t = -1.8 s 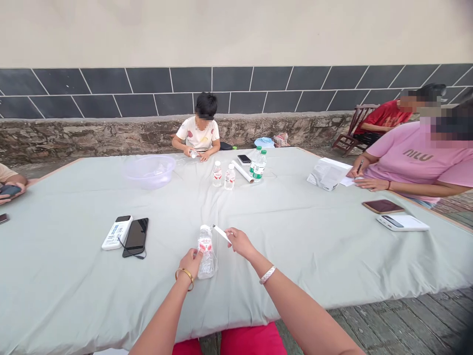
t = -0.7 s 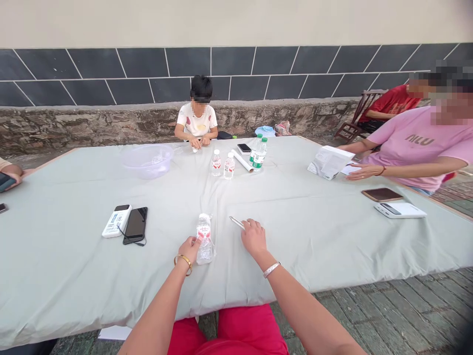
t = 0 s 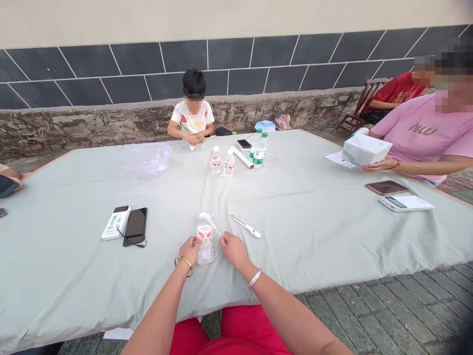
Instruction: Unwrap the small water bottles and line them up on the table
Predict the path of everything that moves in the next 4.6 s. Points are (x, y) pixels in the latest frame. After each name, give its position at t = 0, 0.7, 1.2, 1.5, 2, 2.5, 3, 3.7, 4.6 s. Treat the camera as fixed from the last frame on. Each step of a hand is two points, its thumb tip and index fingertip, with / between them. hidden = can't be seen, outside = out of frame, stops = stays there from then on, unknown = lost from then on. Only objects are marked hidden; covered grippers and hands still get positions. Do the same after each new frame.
small red-label water bottle: (205, 239) (203, 238) (204, 237) (192, 240) (189, 241) (182, 243) (185, 246) (184, 240) (208, 234)
clear plastic wrap: (209, 240) (210, 238) (209, 237) (203, 248) (202, 245) (198, 247) (195, 248) (187, 250) (183, 246)
left hand: (199, 237)/(199, 241) (197, 236)/(193, 230) (210, 244)/(199, 228) (186, 242)/(185, 232) (185, 244)/(183, 230) (183, 244)/(174, 241) (173, 243)/(175, 251) (163, 250)/(160, 248) (158, 251)/(156, 249)
right hand: (222, 239)/(224, 245) (214, 244)/(218, 234) (220, 256)/(214, 253) (228, 250)/(219, 243) (227, 246)/(217, 243) (219, 245)/(218, 240) (201, 244)/(203, 249) (175, 249)/(194, 224) (203, 231)/(213, 215)

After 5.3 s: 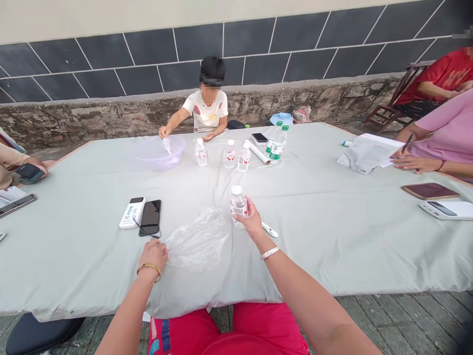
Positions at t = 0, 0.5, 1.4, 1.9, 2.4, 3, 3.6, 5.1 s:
small red-label water bottle: (238, 206) (244, 211) (244, 211) (244, 211) (244, 211) (244, 211) (228, 181) (231, 160)
clear plastic wrap: (198, 242) (194, 239) (199, 260) (199, 257) (199, 254) (195, 242) (203, 242) (164, 155)
left hand: (165, 255)/(165, 257) (187, 267)/(193, 264) (193, 249)/(191, 248) unknown
right hand: (234, 215)/(244, 198) (240, 222)/(240, 209) (217, 267)/(214, 264) unknown

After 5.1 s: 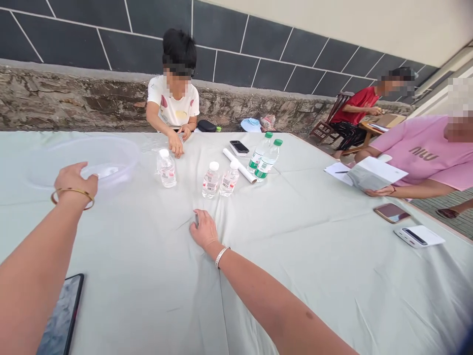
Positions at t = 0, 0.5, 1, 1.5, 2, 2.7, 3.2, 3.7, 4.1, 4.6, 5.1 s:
white utility knife: (266, 298) (266, 298) (266, 298) (266, 298) (266, 298) (261, 278) (234, 282) (273, 292) (281, 298) stops
small red-label water bottle: (166, 169) (168, 169) (172, 187) (195, 318) (193, 329) (208, 311) (212, 309) (210, 309) (211, 304) (211, 316) (206, 314)
clear plastic wrap: (166, 168) (167, 168) (171, 186) (193, 314) (193, 321) (210, 312) (213, 308) (211, 308) (212, 303) (218, 316) (226, 319)
right hand: (196, 224)/(193, 212) (168, 188)/(181, 173) (169, 204)/(176, 193) (189, 345)/(189, 308) (190, 336)/(190, 316) (266, 285)/(265, 292) (236, 277)/(230, 280) (276, 305)/(264, 301) (243, 290)/(245, 274) (234, 294)/(240, 310) (247, 288)/(248, 304)

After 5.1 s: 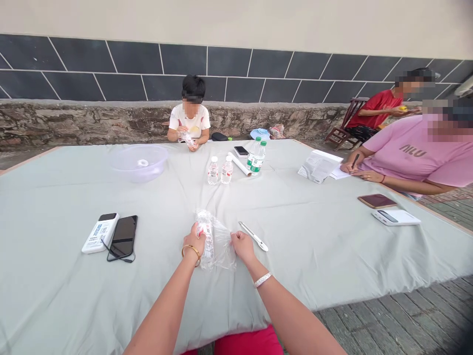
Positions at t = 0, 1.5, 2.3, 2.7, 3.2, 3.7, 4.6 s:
small red-label water bottle: (205, 240) (186, 237) (180, 238) (187, 236) (218, 239) (225, 209) (223, 213)
clear plastic wrap: (217, 242) (204, 236) (205, 238) (206, 237) (181, 253) (178, 245) (177, 271)
left hand: (199, 233)/(194, 224) (185, 236)/(177, 233) (167, 237)/(169, 239) (171, 239)/(171, 243) (144, 250)/(146, 244) (150, 272)/(145, 270) (163, 247)/(157, 246)
right hand: (233, 232)/(232, 241) (212, 243)/(216, 229) (179, 237)/(186, 222) (179, 241)/(193, 219) (216, 241)/(221, 223) (220, 220)/(234, 201) (190, 280)/(192, 285)

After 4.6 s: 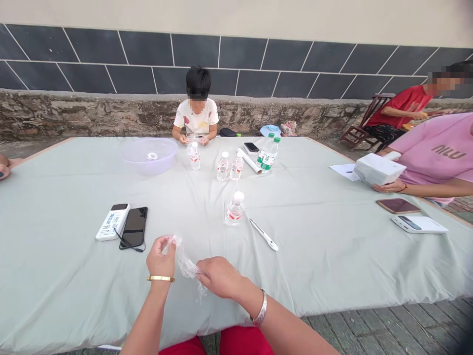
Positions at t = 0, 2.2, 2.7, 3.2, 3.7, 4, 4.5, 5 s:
small red-label water bottle: (234, 210) (213, 166) (198, 142) stops
small red-label water bottle: (194, 156) (194, 156) (194, 156) (194, 156) (197, 157) (199, 158) (221, 217) (219, 233)
clear plastic wrap: (186, 263) (151, 156) (147, 158) stops
clear plastic wrap: (194, 155) (194, 155) (194, 155) (194, 155) (196, 156) (196, 157) (218, 215) (219, 235)
left hand: (174, 239)/(168, 238) (159, 153)/(152, 149) (206, 233)/(205, 238) (205, 242)/(205, 248) (209, 248)/(211, 251) (211, 251)/(212, 254) (202, 234)/(202, 240) (215, 237)/(211, 245)
right hand: (200, 274)/(201, 279) (209, 176)/(218, 172) (200, 213)/(199, 213) (206, 224)/(203, 225) unknown

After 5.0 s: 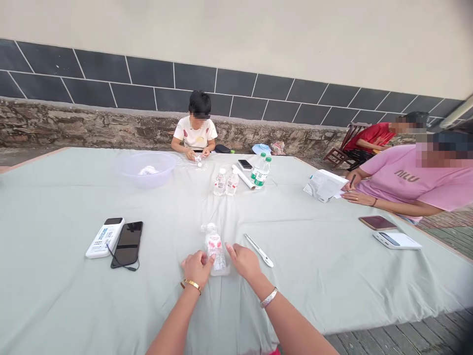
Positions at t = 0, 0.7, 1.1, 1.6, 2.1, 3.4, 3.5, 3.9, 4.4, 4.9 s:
white utility knife: (259, 250) (220, 231) (243, 283) (252, 243) stops
small red-label water bottle: (215, 248) (215, 251) (214, 250) (214, 249) (219, 249) (200, 235) (200, 234) (198, 231) (197, 240) (201, 257)
clear plastic wrap: (216, 250) (216, 252) (215, 251) (215, 251) (217, 246) (209, 226) (209, 228) (205, 233) (202, 237) (209, 257)
left hand: (211, 253)/(206, 261) (210, 254)/(208, 262) (210, 254)/(208, 262) (207, 255)/(208, 253) (225, 275)/(228, 265) (211, 240)/(193, 232) (212, 240)/(195, 232) (212, 234)/(194, 226) (202, 229)/(194, 233) (198, 246)/(190, 236)
right hand: (229, 244)/(233, 253) (222, 234)/(221, 232) (247, 284)/(242, 283) (235, 245)/(235, 236) (223, 242)/(224, 245) (223, 231)/(221, 238) (223, 230)/(221, 236) (213, 238)/(216, 245) (221, 240)/(224, 243) (232, 263)/(230, 267)

